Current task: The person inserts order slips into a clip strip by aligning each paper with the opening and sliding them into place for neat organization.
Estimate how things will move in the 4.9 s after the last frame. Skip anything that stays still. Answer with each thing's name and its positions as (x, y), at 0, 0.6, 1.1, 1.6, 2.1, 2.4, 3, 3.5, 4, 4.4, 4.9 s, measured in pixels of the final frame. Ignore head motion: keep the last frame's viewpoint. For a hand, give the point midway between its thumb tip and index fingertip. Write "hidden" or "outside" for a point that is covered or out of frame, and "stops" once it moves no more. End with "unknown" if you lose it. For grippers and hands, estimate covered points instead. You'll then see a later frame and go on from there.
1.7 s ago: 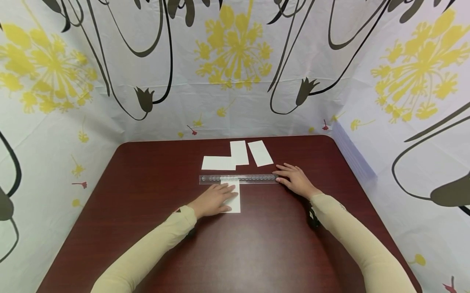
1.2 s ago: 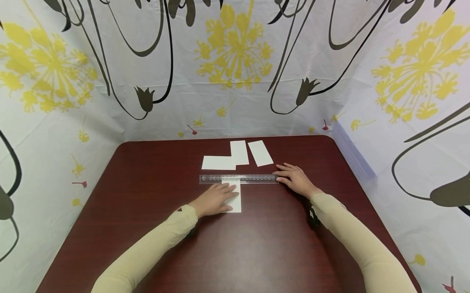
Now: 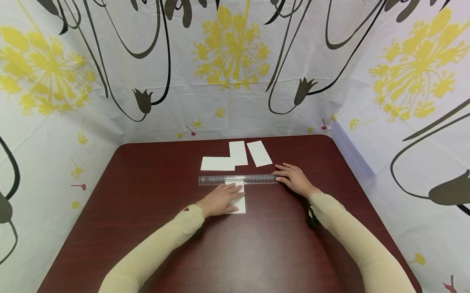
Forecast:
white paper order slip: (235, 195) (237, 195) (240, 194) hidden hidden hidden hidden hidden hidden (258, 193) hidden

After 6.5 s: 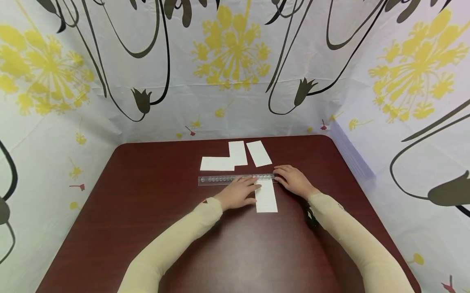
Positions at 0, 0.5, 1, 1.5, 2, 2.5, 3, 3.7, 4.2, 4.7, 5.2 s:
left hand: (263, 193) (242, 183) (223, 169) (223, 162) (223, 161) stops

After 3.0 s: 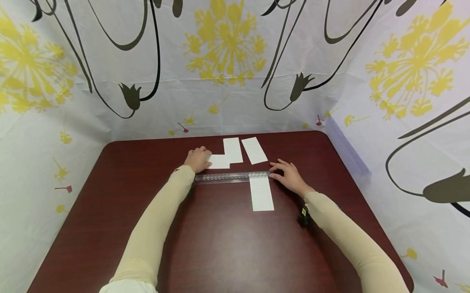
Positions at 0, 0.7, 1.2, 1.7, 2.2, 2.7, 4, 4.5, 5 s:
white paper order slip: (214, 162) (213, 162) (213, 162) (213, 162) (213, 162) (212, 162) (206, 160) (203, 159) (196, 159)
left hand: (216, 159) (215, 159) (215, 159) (215, 158) (214, 158) (212, 156) (206, 153) (204, 151) (194, 152)

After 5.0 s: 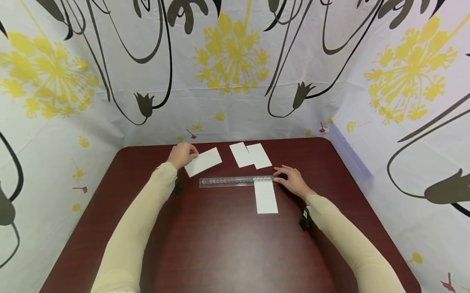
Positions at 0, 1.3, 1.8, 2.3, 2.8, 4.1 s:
white paper order slip: (203, 162) (188, 172) (187, 179) (186, 187) (187, 193) (190, 197)
left hand: (202, 156) (185, 170) (182, 179) (181, 188) (181, 195) (185, 200)

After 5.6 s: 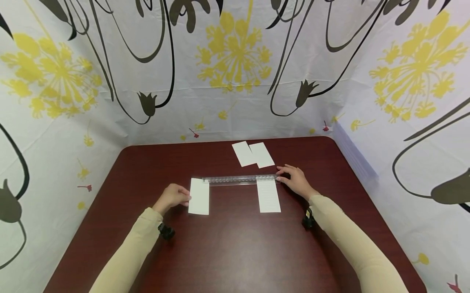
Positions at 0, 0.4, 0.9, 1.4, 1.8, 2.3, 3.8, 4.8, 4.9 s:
left hand: (194, 197) (196, 197) (197, 198) (196, 197) (195, 198) (202, 195) (209, 205) stops

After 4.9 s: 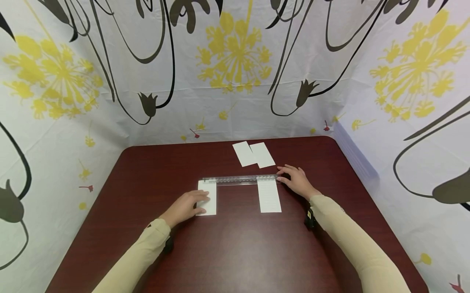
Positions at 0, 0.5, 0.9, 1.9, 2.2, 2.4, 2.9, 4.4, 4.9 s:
white paper order slip: (207, 197) (210, 197) (211, 197) (217, 197) (218, 196) (219, 196) (223, 196) (232, 195) (234, 196)

